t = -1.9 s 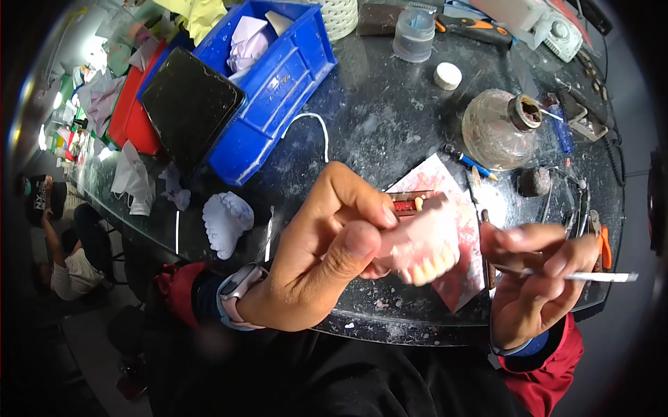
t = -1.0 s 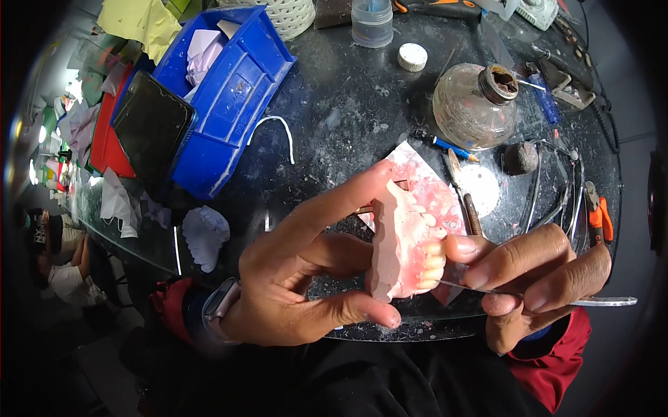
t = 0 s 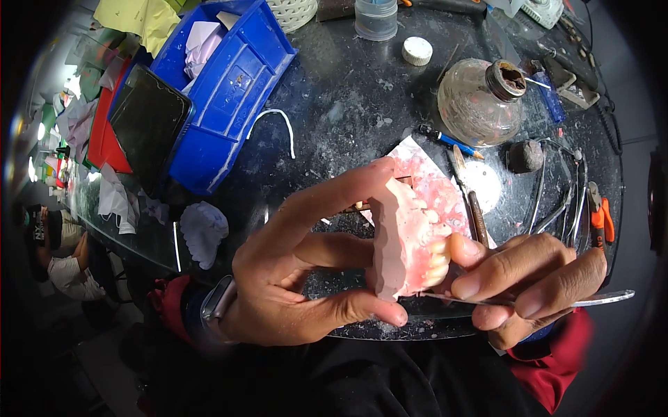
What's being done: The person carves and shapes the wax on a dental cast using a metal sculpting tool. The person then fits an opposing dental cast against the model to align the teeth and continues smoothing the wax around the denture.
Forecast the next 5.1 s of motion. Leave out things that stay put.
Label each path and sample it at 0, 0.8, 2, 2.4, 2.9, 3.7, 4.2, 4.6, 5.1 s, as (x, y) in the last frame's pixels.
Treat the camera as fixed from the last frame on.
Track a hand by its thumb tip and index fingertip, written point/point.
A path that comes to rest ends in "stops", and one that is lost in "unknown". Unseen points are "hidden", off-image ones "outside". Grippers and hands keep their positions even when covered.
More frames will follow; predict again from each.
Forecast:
pink dental cast with wax and teeth: (407, 242) (400, 241) (387, 238) (383, 240) (347, 243) (332, 233) (339, 241) (344, 237) (350, 241)
metal sculpting scalpel: (528, 303) (527, 314) (543, 302) (534, 309) (588, 249) (567, 272) (549, 276) (561, 277) (521, 290)
left hand: (383, 331)/(380, 245) (390, 323)/(361, 177) (392, 300)/(381, 224) (387, 291)/(355, 185) (389, 287)/(306, 192) (381, 272)/(279, 181) (384, 276)/(311, 203) (380, 278)/(310, 191) (385, 269)/(318, 174)
right hand: (470, 316)/(542, 289) (457, 317)/(531, 295) (474, 295)/(535, 295) (469, 308)/(524, 298) (562, 262)/(567, 233) (521, 293)/(543, 249) (496, 287)/(506, 252) (548, 287)/(544, 250) (467, 313)/(497, 281)

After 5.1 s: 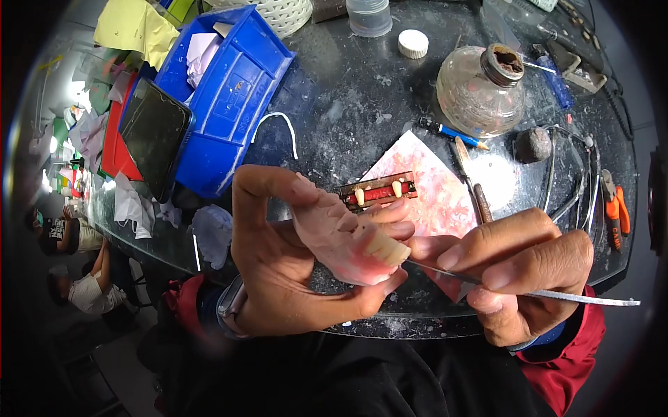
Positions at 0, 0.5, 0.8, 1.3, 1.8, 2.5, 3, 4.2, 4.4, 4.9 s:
pink dental cast with wax and teeth: (351, 240) (360, 244) (364, 238) (359, 238) (367, 239) (375, 243) (373, 251) (381, 253) (394, 272) (400, 275)
metal sculpting scalpel: (526, 292) (534, 283) (515, 300) (511, 296) (515, 295) (508, 305) (513, 308) (566, 296) (545, 326) (532, 325)
left hand: (390, 268)/(314, 174) (391, 274)/(316, 183) (383, 266)/(303, 185) (383, 268)/(306, 186) (377, 264)/(310, 192) (379, 269)/(351, 229) (374, 274)/(373, 253) (390, 302)/(345, 195) (386, 319)/(401, 212) (387, 338)/(399, 218)
right hand: (468, 315)/(499, 281) (478, 290)/(520, 260) (457, 306)/(489, 285) (475, 292)/(501, 275) (467, 291)/(487, 270) (459, 295)/(476, 291) (464, 305)/(483, 290) (506, 305)/(557, 267) (470, 324)/(535, 325) (491, 336)/(529, 345)

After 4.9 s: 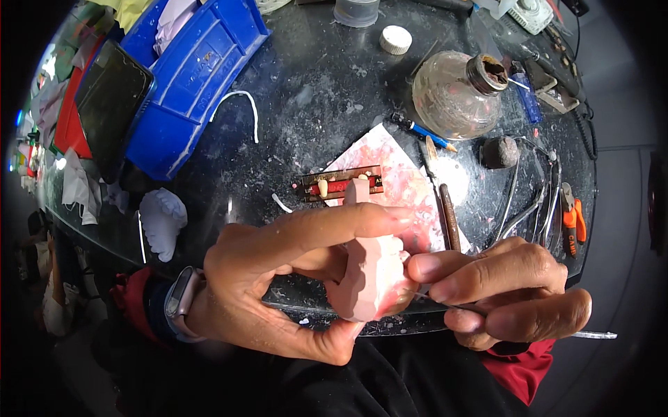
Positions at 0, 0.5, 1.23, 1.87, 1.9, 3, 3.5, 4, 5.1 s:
pink dental cast with wax and teeth: (372, 271) (373, 271) (341, 260) (354, 250) (353, 250) (322, 226) (321, 226) (361, 235) (366, 244)
metal sculpting scalpel: (507, 320) (505, 319) (526, 312) (559, 284) (564, 280) (534, 283) (518, 295) (483, 302) (496, 313)
left hand: (356, 335)/(376, 211) (356, 328)/(374, 208) (334, 304)/(385, 198) (382, 309)/(395, 189) (382, 308)/(396, 190) (351, 250)/(366, 176) (359, 265)/(359, 174) (339, 276)/(375, 158) (339, 300)/(363, 160)
right hand: (465, 331)/(507, 338) (446, 330)/(491, 336) (511, 342)/(542, 279) (540, 322)/(547, 259) (550, 322)/(551, 257) (521, 308)/(530, 243) (481, 306)/(487, 271) (445, 304)/(450, 274) (426, 302)/(450, 292)

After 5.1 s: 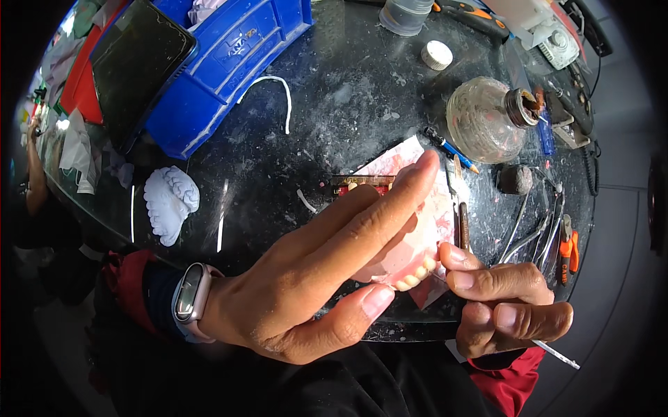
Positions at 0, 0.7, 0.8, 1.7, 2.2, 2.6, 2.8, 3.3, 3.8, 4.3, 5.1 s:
pink dental cast with wax and teeth: (405, 252) (413, 247) (413, 246) (410, 235) (409, 235) (408, 233) (388, 248) (383, 252) (381, 254) (375, 254) (380, 238)
metal sculpting scalpel: (509, 323) (519, 310) (519, 311) (532, 307) (539, 293) (557, 276) (522, 315) (522, 313) (530, 304) (529, 304) (567, 285)
left hand: (367, 306)/(411, 170) (387, 318)/(409, 171) (388, 316)/(409, 169) (383, 300)/(411, 174) (383, 295)/(404, 176) (388, 300)/(391, 187) (381, 303)/(371, 223) (380, 307)/(364, 237) (384, 310)/(363, 243) (374, 299)/(359, 251) (384, 289)/(363, 209)
right hand: (444, 310)/(473, 302) (473, 310)/(515, 292) (471, 308)/(519, 291) (487, 307)/(526, 289) (481, 303)/(522, 281) (560, 297)/(556, 252) (467, 322)/(508, 315) (455, 306)/(502, 296) (469, 308)/(511, 292) (469, 306)/(516, 281) (569, 314)/(557, 262)

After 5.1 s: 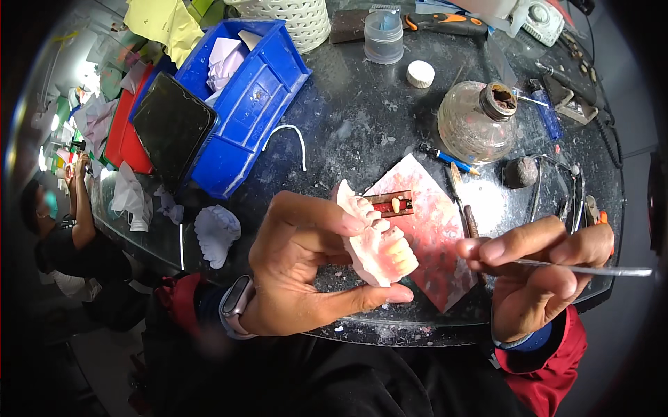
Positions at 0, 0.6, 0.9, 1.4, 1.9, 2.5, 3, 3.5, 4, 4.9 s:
pink dental cast with wax and teeth: (376, 244) (379, 246) (378, 247) (378, 244) (374, 240) (373, 242) (382, 246) (403, 240) (375, 239) (384, 303)
metal sculpting scalpel: (566, 268) (538, 266) (515, 298) (517, 291) (521, 284) (507, 299) (526, 279) (517, 286) (521, 303) (453, 327)
left hand: (391, 291)/(352, 220) (396, 296)/(351, 214) (390, 294)/(357, 216) (392, 292)/(370, 224) (392, 286)/(354, 231) (383, 284)/(369, 253) (381, 285)/(368, 246) (391, 299)/(388, 177) (382, 280)/(396, 191) (398, 305)/(408, 265)
right hand: (568, 299)/(556, 245) (513, 293)/(528, 245) (454, 308)/(493, 284) (458, 288)/(494, 273) (475, 299)/(500, 274) (450, 295)/(487, 287) (471, 275)/(503, 258) (490, 320)/(524, 284) (497, 341)/(512, 286) (424, 341)/(436, 337)

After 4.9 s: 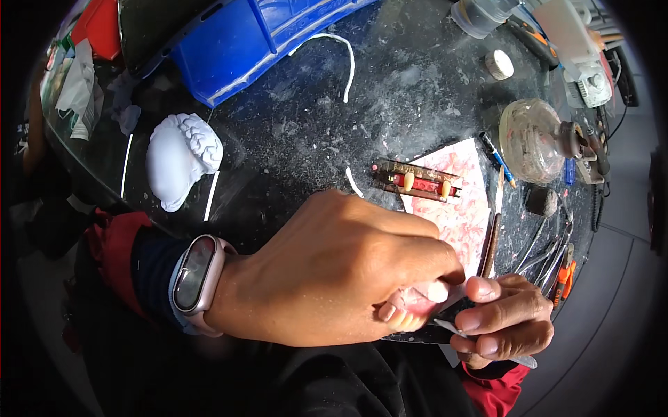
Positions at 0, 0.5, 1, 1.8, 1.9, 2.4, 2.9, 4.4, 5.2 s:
pink dental cast with wax and teeth: (411, 304) (408, 307) (407, 305) (406, 314) (406, 317) (405, 322) (409, 308) (407, 318) (402, 317)
metal sculpting scalpel: (484, 342) (466, 341) (463, 340) (433, 329) (432, 332) (435, 339) (437, 325) (435, 330) (433, 333)
left hand: (423, 307)/(455, 268) (409, 304)/(437, 278) (407, 300)/(434, 279) (419, 320)/(439, 293) (415, 328)/(440, 296) (416, 339)/(433, 313) (418, 330)/(435, 299) (416, 319)/(430, 287) (416, 325)/(433, 297)
right hand: (440, 350)/(474, 353) (432, 334)/(458, 340) (426, 328)/(462, 342) (427, 343)/(458, 354) (426, 344)/(457, 355) (432, 337)/(460, 375) (445, 353)/(448, 341) (418, 343)/(450, 348) (423, 346)/(447, 350)

